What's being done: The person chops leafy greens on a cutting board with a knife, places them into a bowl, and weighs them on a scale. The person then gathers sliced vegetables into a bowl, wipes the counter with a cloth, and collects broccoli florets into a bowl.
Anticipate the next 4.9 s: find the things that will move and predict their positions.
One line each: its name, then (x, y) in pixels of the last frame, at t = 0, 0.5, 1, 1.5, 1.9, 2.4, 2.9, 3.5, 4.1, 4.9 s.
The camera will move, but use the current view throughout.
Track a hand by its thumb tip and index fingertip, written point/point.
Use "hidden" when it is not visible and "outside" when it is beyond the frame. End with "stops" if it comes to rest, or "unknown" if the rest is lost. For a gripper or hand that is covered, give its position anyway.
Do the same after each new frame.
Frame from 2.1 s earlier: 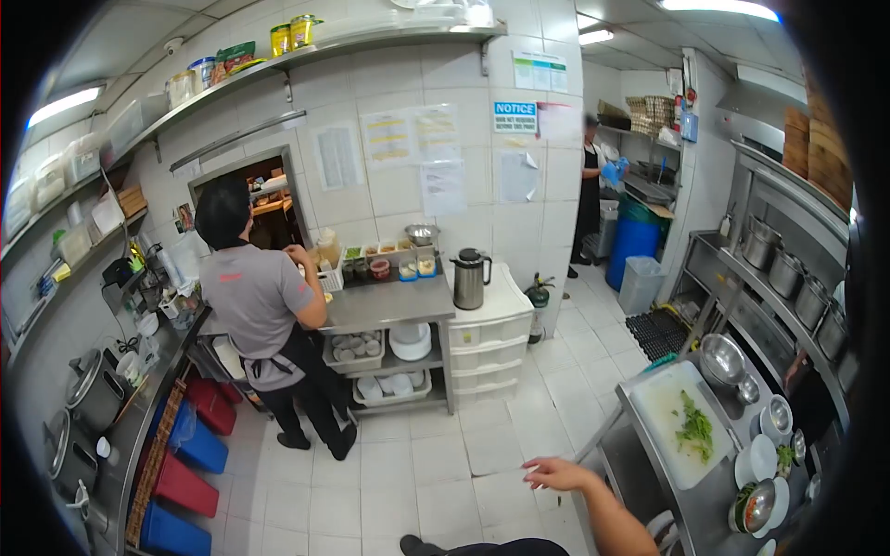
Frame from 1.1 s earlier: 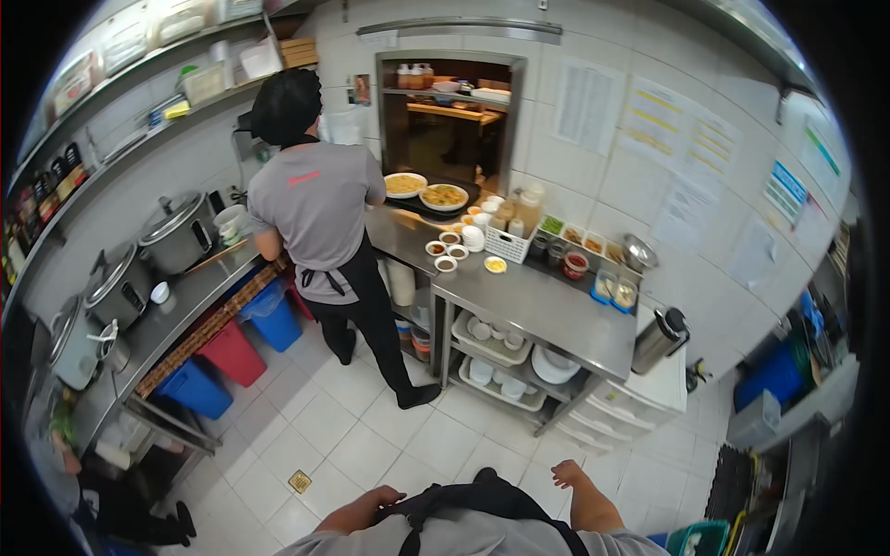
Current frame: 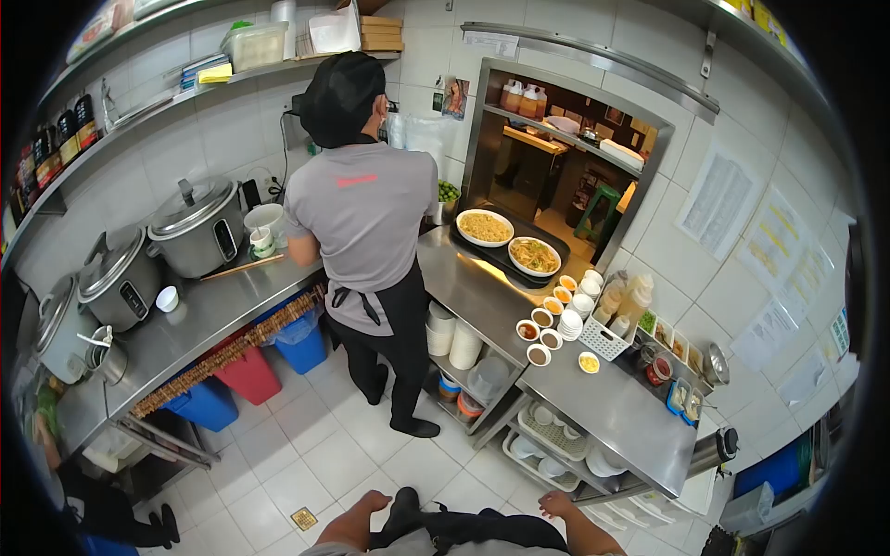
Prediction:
left hand: (396, 497)/(385, 500) (369, 481)/(363, 491) (379, 460)/(369, 466) (427, 492)/(428, 484) outside outside unknown
right hand: (537, 499)/(538, 500) (498, 511)/(500, 509) (496, 518)/(498, 522) outside outside outside unknown

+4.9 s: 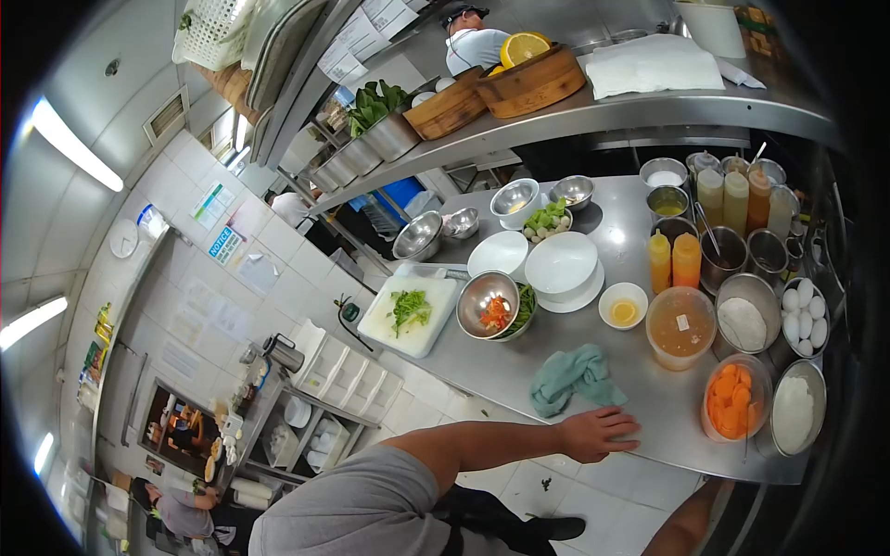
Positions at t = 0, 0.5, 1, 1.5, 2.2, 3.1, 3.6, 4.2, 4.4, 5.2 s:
right hand: (749, 440)/(748, 441) (753, 440)/(751, 440) (758, 450)/(755, 447) (737, 457)/(730, 453) outside unknown

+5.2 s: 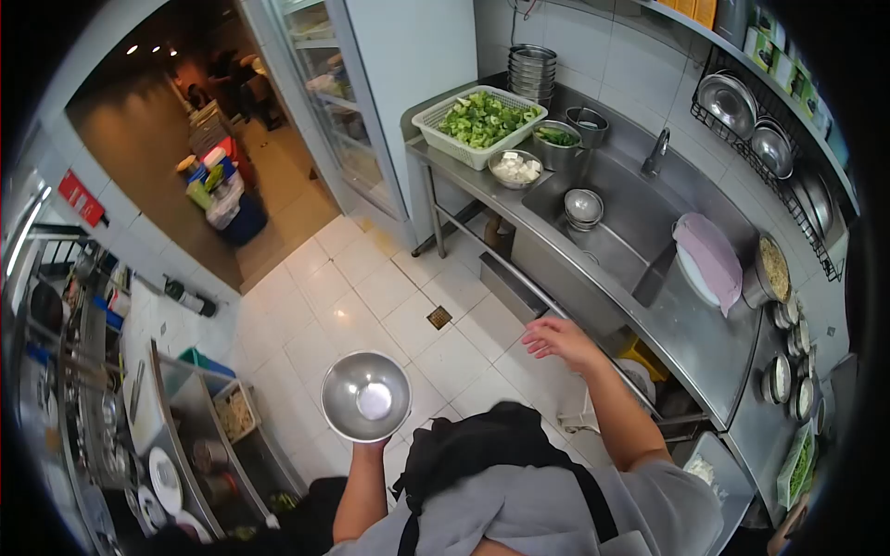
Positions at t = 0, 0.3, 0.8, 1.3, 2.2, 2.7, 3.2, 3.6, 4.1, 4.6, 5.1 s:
stainless steel mixing bowl: (366, 396) (376, 263) (372, 203) (383, 163) (390, 158) (394, 157) (407, 155) (407, 166) (410, 156) (406, 151) (401, 166)
handful of broccoli florets: hidden hidden hidden hidden (442, 121) (444, 121) (402, 132) (402, 145) (408, 152) (404, 161) (406, 166)
left hand: (345, 387)/(368, 370) (357, 247)/(379, 240) (355, 194)/(377, 191) (365, 147)/(387, 152) (369, 146)/(392, 148) (372, 145)/(395, 147) (388, 142)/(408, 149) (389, 155)/(407, 160) (389, 142)/(408, 150) (389, 139)/(406, 142) (388, 156)/(405, 160)
right hand: (534, 325)/(528, 327) (552, 225)/(547, 229) (485, 121)/(483, 116) (454, 139)/(457, 133) (447, 125)/(443, 120) (445, 122)/(444, 117) (399, 131)/(397, 131) (401, 147)/(407, 145) (418, 153)/(417, 149) (408, 154)/(408, 154) (464, 145)/(459, 141)

